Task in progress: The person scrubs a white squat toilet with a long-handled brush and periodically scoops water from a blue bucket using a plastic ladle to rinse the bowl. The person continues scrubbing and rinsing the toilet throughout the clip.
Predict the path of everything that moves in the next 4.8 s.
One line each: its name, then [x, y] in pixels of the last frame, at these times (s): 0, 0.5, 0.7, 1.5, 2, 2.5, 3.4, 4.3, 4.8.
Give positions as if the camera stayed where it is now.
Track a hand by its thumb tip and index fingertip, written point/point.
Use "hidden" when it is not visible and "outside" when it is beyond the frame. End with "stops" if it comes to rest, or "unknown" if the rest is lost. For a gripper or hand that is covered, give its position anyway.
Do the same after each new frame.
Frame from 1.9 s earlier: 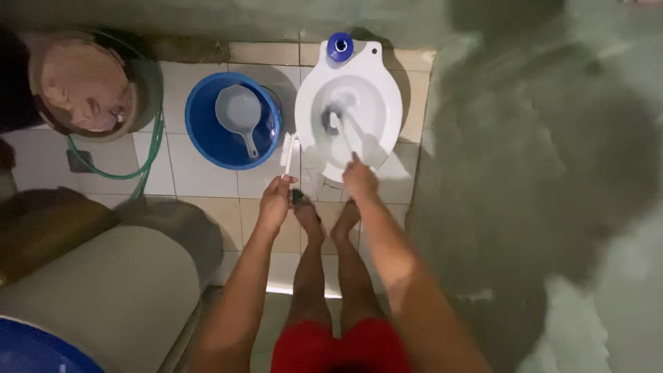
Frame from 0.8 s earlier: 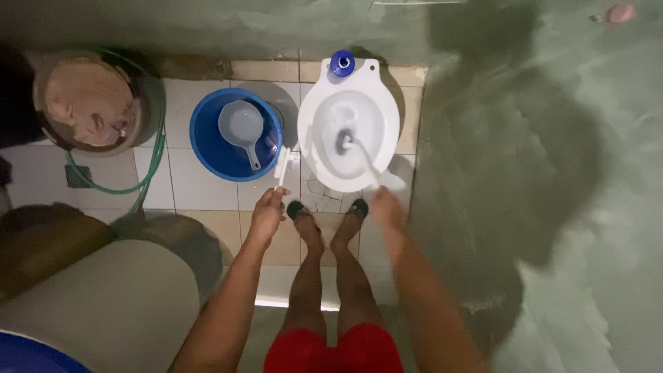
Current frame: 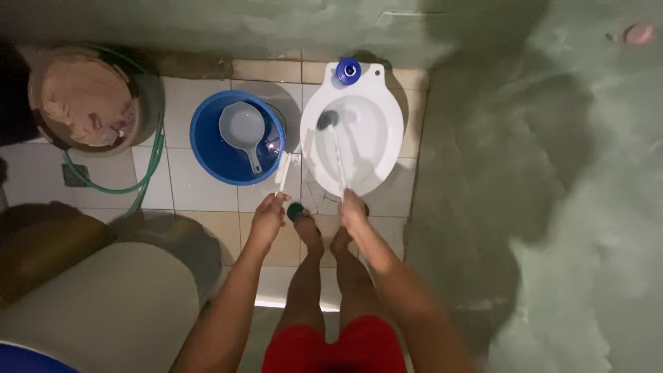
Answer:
long-handled toilet brush with dark bristles: [337, 151] [337, 150] [349, 144] [350, 137] [346, 173] [347, 167] [341, 150] [363, 165] [368, 160]
small white scrub brush: [283, 174] [281, 175] [278, 169] [277, 166] [277, 175] [281, 177] [284, 188] [290, 195] [292, 194]
left hand: [281, 194]/[291, 200] [279, 195]/[288, 203] [276, 189]/[285, 196] [274, 188]/[285, 194] [275, 195]/[285, 201] [279, 198]/[289, 204] [283, 208]/[293, 213] [288, 217]/[299, 222] [290, 215]/[301, 221]
right hand: [349, 185]/[344, 190] [342, 183]/[344, 181] [363, 189]/[361, 184] [367, 167]/[358, 172] [357, 216]/[356, 210] [360, 208]/[365, 192] [353, 184]/[360, 174] [378, 209]/[383, 207] [379, 211]/[381, 189]

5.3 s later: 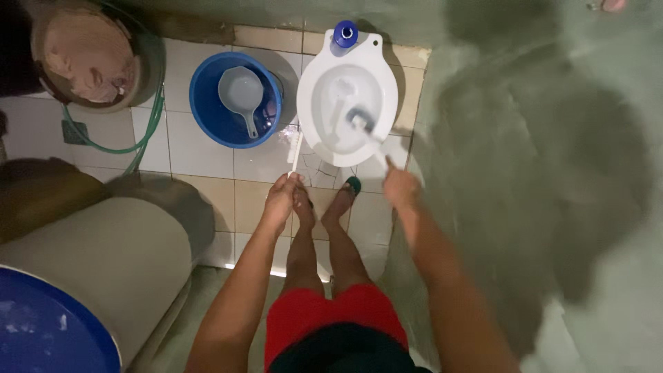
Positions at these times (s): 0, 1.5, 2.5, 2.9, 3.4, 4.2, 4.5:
long-handled toilet brush with dark bristles: [371, 136] [370, 127] [371, 120] [363, 135] [353, 140] [355, 143] [345, 113]
small white scrub brush: [295, 152] [290, 151] [300, 153] [298, 150] [294, 151] [295, 142] [290, 137]
left hand: [294, 174]/[304, 181] [290, 172]/[301, 179] [299, 173]/[307, 180] [297, 171]/[306, 177] [293, 174]/[302, 182] [293, 163]/[300, 171] [289, 157]/[295, 166]
right hand: [391, 179]/[392, 159] [385, 162]/[389, 145] [373, 164]/[381, 154] [380, 169]/[382, 164] [377, 181]/[379, 174] [374, 178]/[371, 178] [355, 149]/[353, 156]

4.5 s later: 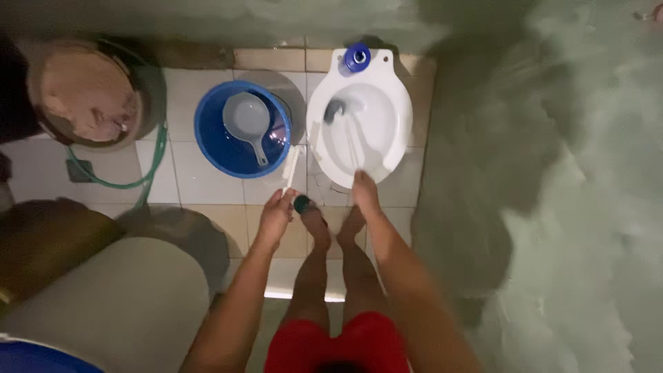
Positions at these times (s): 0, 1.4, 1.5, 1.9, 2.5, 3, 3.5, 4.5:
long-handled toilet brush with dark bristles: [347, 135] [365, 126] [364, 127] [349, 124] [341, 128] [369, 133] [361, 122] [357, 124]
right hand: [359, 171]/[357, 177] [374, 147]/[363, 150] [369, 153]/[359, 155] [348, 158]/[349, 159] [345, 162]/[338, 161] [374, 157]/[367, 156] [356, 152]/[358, 151] [353, 158]/[354, 157]

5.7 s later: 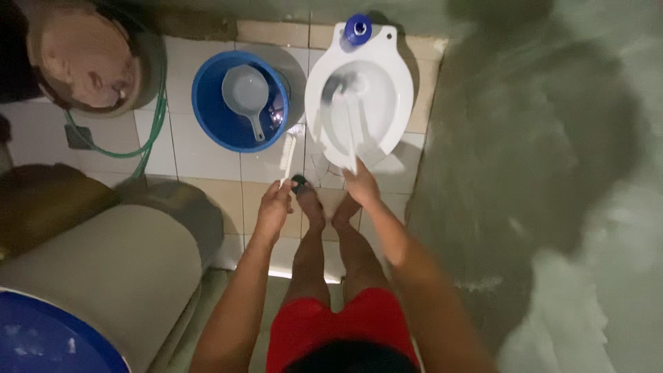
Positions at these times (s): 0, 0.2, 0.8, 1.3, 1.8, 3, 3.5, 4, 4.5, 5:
long-handled toilet brush with dark bristles: [346, 119] [353, 144] [360, 149] [346, 125] [358, 140] [352, 147] [347, 154] [370, 142] [385, 111] [383, 108]
small white scrub brush: [288, 157] [293, 155] [293, 158] [296, 161] [304, 158] [303, 146] stops
left hand: [289, 182]/[296, 187] [292, 178]/[300, 184] [293, 180]/[301, 187] [295, 180]/[304, 186] [304, 177]/[310, 184] [304, 166]/[312, 171] stops
right hand: [343, 168]/[352, 152] [368, 181]/[370, 176] [381, 193]/[386, 177] [350, 164]/[358, 145] [373, 180]/[372, 154] [368, 180]/[370, 166] [360, 191]/[363, 176] [382, 177]/[386, 164] [393, 155]/[395, 133] [392, 153]/[397, 136]

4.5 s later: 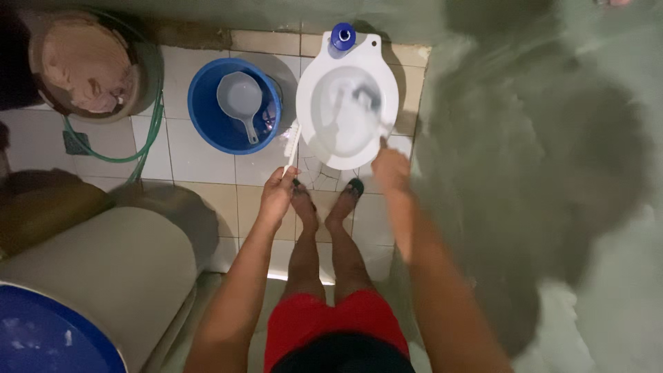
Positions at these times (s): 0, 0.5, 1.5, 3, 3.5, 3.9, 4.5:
long-handled toilet brush with dark bristles: [373, 114] [372, 111] [356, 131] [356, 112] [363, 103] [342, 141] [337, 128]
small white scrub brush: [292, 146] [292, 146] [297, 148] [288, 143] [284, 148] [284, 157] [282, 157]
left hand: [293, 168]/[301, 174] [294, 167]/[301, 174] [294, 170]/[301, 177] [288, 163]/[295, 170] [282, 172]/[290, 179] [283, 180]/[291, 187] [281, 179]/[288, 185]
right hand: [382, 156]/[384, 135] [381, 154]/[386, 138] [360, 168]/[367, 156] [359, 147]/[359, 149] [380, 142]/[372, 139] [357, 185]/[360, 170] [352, 170]/[351, 167]

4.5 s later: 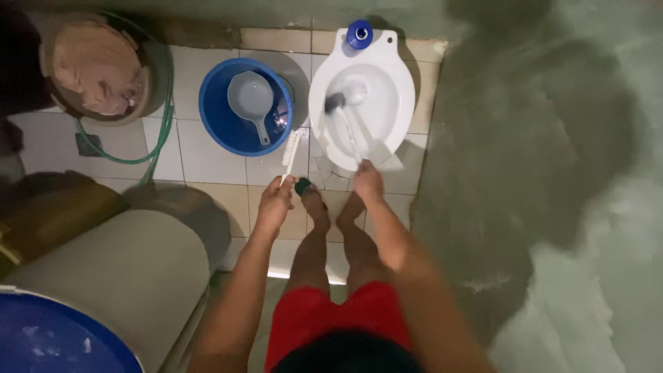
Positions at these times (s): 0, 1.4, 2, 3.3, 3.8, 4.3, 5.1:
long-handled toilet brush with dark bristles: [346, 125] [382, 136] [378, 135] [365, 110] stops
right hand: [361, 167]/[360, 165] [406, 173]/[400, 157] [395, 164]/[398, 155] [376, 146]/[383, 129] [377, 145]/[377, 127] [372, 134]/[372, 118] [369, 127]/[370, 125]

